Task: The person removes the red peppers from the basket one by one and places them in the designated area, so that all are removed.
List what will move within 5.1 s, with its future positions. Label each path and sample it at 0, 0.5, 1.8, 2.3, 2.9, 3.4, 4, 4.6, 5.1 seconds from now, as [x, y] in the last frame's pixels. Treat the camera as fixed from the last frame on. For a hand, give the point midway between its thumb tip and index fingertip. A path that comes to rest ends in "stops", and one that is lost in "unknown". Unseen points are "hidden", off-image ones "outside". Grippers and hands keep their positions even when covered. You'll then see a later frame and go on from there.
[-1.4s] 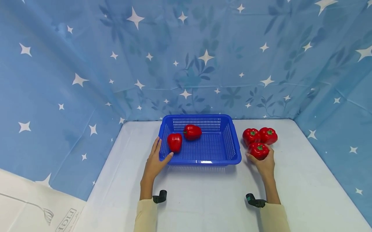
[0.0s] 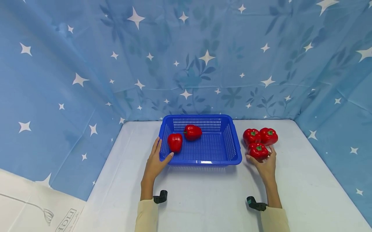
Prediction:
right hand: [264, 151] [266, 151] [276, 135] [252, 121] [226, 120] [209, 123] [200, 128] [197, 129] [194, 131]

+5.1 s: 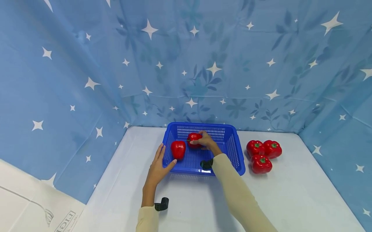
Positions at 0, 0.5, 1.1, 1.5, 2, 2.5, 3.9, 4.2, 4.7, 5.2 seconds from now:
red bell pepper: [195, 140] [196, 141] [196, 141] [197, 141] [199, 138] [203, 130] [245, 127] [269, 128] [291, 141] [290, 158]
right hand: [198, 138] [198, 139] [199, 138] [199, 138] [202, 136] [209, 128] [252, 125] [276, 127] [297, 140] [298, 157]

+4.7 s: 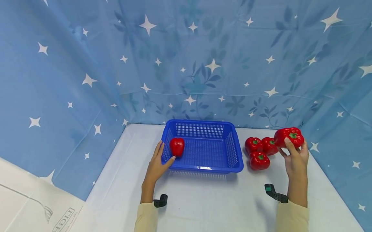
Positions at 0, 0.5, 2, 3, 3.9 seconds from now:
red bell pepper: [289, 138] [288, 155] [277, 159] stops
right hand: [296, 138] [296, 155] [284, 159] [288, 160] [298, 146]

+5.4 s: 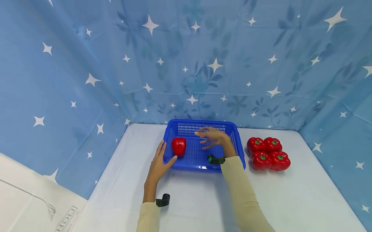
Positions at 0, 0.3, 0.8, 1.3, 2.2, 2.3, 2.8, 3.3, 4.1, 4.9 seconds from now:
red bell pepper: [179, 147] [179, 147] [179, 147] [178, 147] [181, 146] [182, 146] [185, 139] [187, 137] [193, 130] [208, 128]
right hand: [201, 132] [192, 138] [187, 142] [184, 143] [183, 144] [184, 143] [186, 137] [188, 135] [195, 126] [211, 126]

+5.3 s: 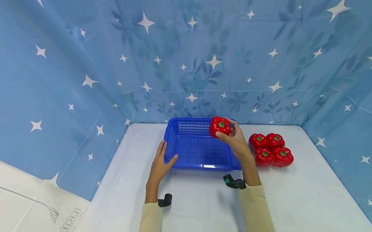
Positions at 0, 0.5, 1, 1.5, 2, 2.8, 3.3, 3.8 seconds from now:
red bell pepper: [220, 128] [248, 138] [278, 158] [273, 175] stops
right hand: [225, 126] [254, 137] [285, 157] [280, 172] stops

